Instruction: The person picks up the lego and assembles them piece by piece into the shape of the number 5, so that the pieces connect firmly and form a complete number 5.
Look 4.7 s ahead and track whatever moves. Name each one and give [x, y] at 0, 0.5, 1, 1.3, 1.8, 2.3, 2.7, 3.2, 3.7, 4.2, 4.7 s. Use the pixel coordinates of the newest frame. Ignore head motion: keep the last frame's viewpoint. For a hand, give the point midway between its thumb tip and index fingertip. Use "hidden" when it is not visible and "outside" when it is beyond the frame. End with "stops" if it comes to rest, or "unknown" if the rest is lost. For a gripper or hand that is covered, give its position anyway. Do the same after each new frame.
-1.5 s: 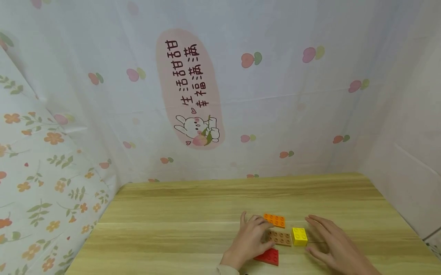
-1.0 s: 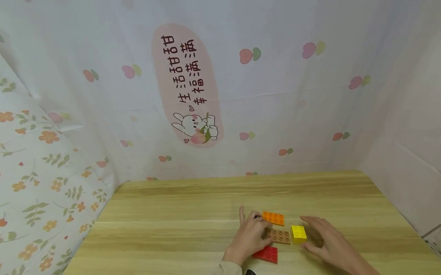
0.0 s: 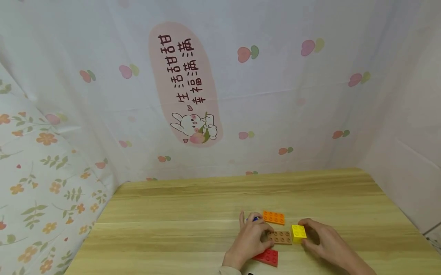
yellow square brick: [298, 234] [298, 230] [293, 230] [291, 231] [289, 232] [287, 233] stops
left hand: [278, 239] [278, 239] [278, 239] [278, 239] [278, 239] [278, 239] [285, 233] stops
right hand: [301, 234] [300, 231] [298, 230] [296, 232] [294, 233] [292, 235] stops

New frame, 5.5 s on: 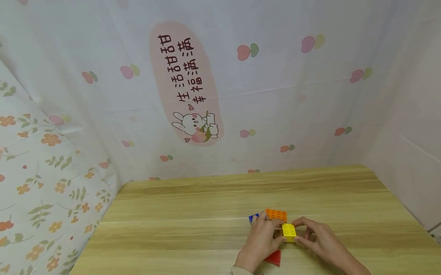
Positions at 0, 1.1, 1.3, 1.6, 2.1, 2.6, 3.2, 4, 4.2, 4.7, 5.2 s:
red flat plate: [274, 258] [274, 258] [268, 254] [267, 254] [282, 240] [285, 227] stops
left hand: [288, 233] [278, 224] [275, 222] [275, 219] [278, 219] [286, 227] stops
right hand: [295, 234] [293, 239] [277, 254] [276, 262] [291, 244] [296, 228] stops

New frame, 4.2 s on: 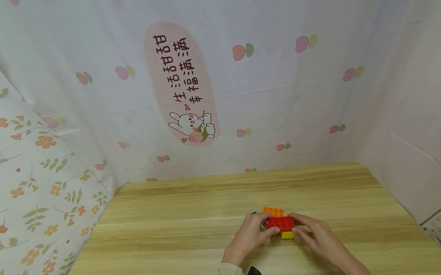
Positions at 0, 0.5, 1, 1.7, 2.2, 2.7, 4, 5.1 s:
yellow square brick: [287, 235] [287, 235] [287, 235] [287, 235] [287, 235] [289, 236] [282, 246] [274, 250]
red flat plate: [281, 224] [281, 223] [281, 223] [281, 223] [281, 224] [283, 226] [279, 236] [278, 237]
left hand: [281, 226] [281, 225] [281, 225] [282, 224] [282, 224] [284, 228] [278, 237] [277, 238]
right hand: [293, 223] [294, 223] [294, 223] [294, 224] [293, 224] [296, 225] [293, 236] [259, 217]

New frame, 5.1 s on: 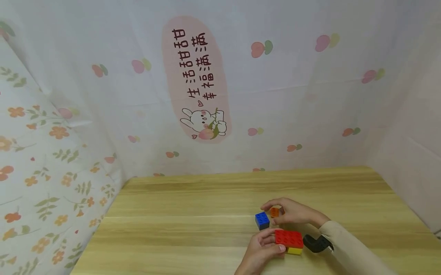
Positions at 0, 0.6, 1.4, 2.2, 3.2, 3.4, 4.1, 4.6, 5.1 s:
blue square brick: [262, 221] [263, 221] [283, 204] [289, 210] [287, 217] [287, 217] [286, 221] [285, 224] [284, 226]
left hand: [287, 239] [288, 240] [286, 238] [287, 237] [288, 236] [288, 236] [287, 236] [284, 231] [278, 224]
right hand: [269, 217] [267, 222] [288, 205] [295, 211] [292, 218] [292, 220] [291, 224] [290, 227] [289, 228]

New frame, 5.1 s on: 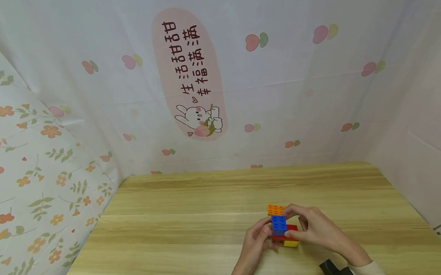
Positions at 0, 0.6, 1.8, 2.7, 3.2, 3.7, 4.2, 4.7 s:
right hand: [286, 227] [285, 225] [285, 225] [284, 226] [285, 228] [285, 228] [295, 216] [291, 211]

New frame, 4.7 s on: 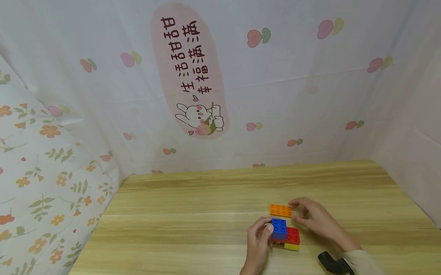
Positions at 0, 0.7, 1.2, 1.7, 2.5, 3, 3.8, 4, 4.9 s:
orange flat plate: [280, 211] [281, 210] [280, 208] [286, 202] [288, 216] [286, 223] [286, 227] stops
left hand: [277, 223] [277, 226] [274, 225] [268, 221] [267, 220] [271, 220] [277, 224] stops
right hand: [293, 211] [291, 212] [290, 211] [296, 204] [300, 218] [297, 225] [298, 231] stops

